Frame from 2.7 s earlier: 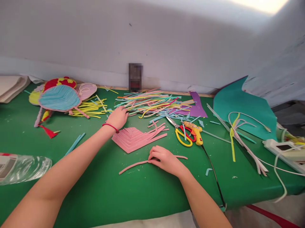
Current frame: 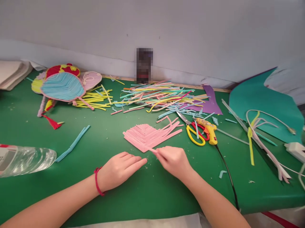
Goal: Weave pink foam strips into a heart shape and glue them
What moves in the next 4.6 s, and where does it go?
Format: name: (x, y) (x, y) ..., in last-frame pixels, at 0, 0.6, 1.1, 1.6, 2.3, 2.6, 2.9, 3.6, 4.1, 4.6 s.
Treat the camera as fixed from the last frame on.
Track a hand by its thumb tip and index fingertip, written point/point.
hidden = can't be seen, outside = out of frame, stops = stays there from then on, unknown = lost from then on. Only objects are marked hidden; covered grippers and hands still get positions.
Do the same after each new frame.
long pink strip: (155, 152) (151, 157) (151, 156) (153, 152) (152, 155) (153, 153) (151, 157) (149, 160) stops
left hand: (136, 166)/(148, 163) (146, 176)/(143, 151) (135, 155)/(137, 144) (127, 144)/(127, 144) (126, 143)/(125, 147) (124, 143)/(122, 147) (125, 142)/(129, 135) (141, 168)/(139, 144) stops
right hand: (158, 151)/(160, 158) (151, 156)/(155, 161) (152, 156)/(157, 162) (156, 153)/(163, 159) (154, 156)/(161, 164) (156, 154)/(161, 161) (154, 158)/(160, 166) (153, 162)/(158, 170) (155, 163)/(159, 170) (155, 164)/(159, 171)

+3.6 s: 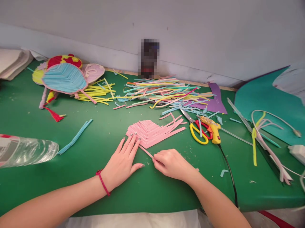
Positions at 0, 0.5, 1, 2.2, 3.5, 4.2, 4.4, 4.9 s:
long pink strip: (152, 156) (152, 156) (152, 157) (153, 157) (148, 153) stops
right hand: (156, 158)/(160, 167) (158, 159)/(161, 166) (157, 160)/(161, 167) (158, 161)/(162, 168) (151, 153)/(150, 159) (150, 153)/(150, 157) (150, 152)/(150, 157) (151, 151)/(150, 154)

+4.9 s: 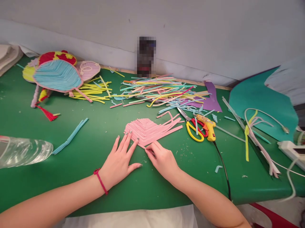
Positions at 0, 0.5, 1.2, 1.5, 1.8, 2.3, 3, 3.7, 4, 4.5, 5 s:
right hand: (148, 149)/(147, 152) (149, 150)/(148, 155) (148, 152)/(147, 157) (147, 152)/(147, 157) (148, 150)/(147, 154) (149, 148)/(147, 151) (148, 148)/(144, 147) (145, 144)/(142, 146) (156, 143)/(150, 143) (190, 126)/(188, 125) (209, 125)/(210, 129)

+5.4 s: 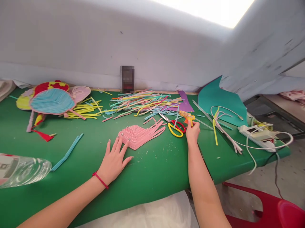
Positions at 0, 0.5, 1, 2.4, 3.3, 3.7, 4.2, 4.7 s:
pink woven heart: (137, 136) (137, 136) (137, 136) (141, 135) (133, 123) stops
yellow hot glue gun: (189, 118) (200, 114) (197, 113) (167, 115) (160, 122) (153, 128) (153, 128) (155, 126)
left hand: (132, 155)/(129, 140) (131, 156)/(129, 141) (130, 154)/(129, 141) (134, 134)/(131, 127) (133, 130)/(134, 123) (132, 129)/(135, 123) (132, 128)/(134, 119) (132, 129)/(134, 122)
right hand: (189, 121)/(191, 123) (195, 118)/(202, 119) (197, 118)/(196, 121) (167, 121)/(170, 119) (154, 131)/(164, 124) (151, 136)/(158, 129) (151, 135)/(158, 129) (153, 134)/(160, 128)

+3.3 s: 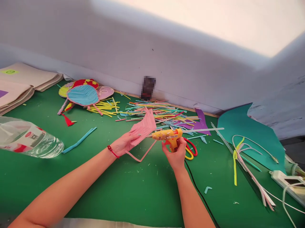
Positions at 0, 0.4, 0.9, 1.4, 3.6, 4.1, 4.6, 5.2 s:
yellow hot glue gun: (170, 136) (162, 139) (163, 139) (165, 138) hidden (180, 135) (178, 136) (182, 135)
left hand: (141, 135)/(144, 129) (142, 134)/(145, 129) (141, 134)/(145, 125) (141, 134)/(144, 128) (142, 136)/(146, 129) (144, 137)/(148, 121) (142, 136)/(146, 127) (143, 136)/(147, 125)
right hand: (162, 143)/(175, 138) (157, 147)/(166, 142) (158, 146)/(167, 142) (160, 145)/(169, 142) unknown

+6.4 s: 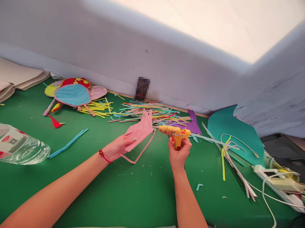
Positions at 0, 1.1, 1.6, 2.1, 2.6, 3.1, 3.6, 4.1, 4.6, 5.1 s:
pink woven heart: (139, 132) (140, 133) (141, 134) (141, 134) (141, 134) (141, 135) (135, 127) (129, 123) (132, 126) (138, 144)
long pink strip: (135, 162) (135, 162) (135, 162) (135, 162) (135, 162) (135, 162) (135, 162) (135, 160) (164, 178) (156, 172)
yellow hot glue gun: (176, 134) (176, 132) (176, 132) (176, 131) (176, 131) (182, 129) (191, 141) (191, 143) stops
left hand: (138, 139)/(142, 132) (139, 141)/(143, 133) (139, 141)/(143, 133) (140, 142)/(144, 134) (139, 142)/(144, 134) (139, 143)/(145, 135) (133, 133)/(137, 126) (127, 133)/(127, 126) (128, 134)/(129, 125) (132, 149)/(136, 140)
right hand: (169, 140)/(179, 140) (170, 138)/(178, 139) (171, 138)/(179, 138) (170, 138)/(178, 137) (170, 138)/(178, 137) (176, 136)/(183, 135) (188, 141)/(195, 140) (146, 143)/(151, 144) (159, 153)/(159, 154) (161, 147)/(164, 150)

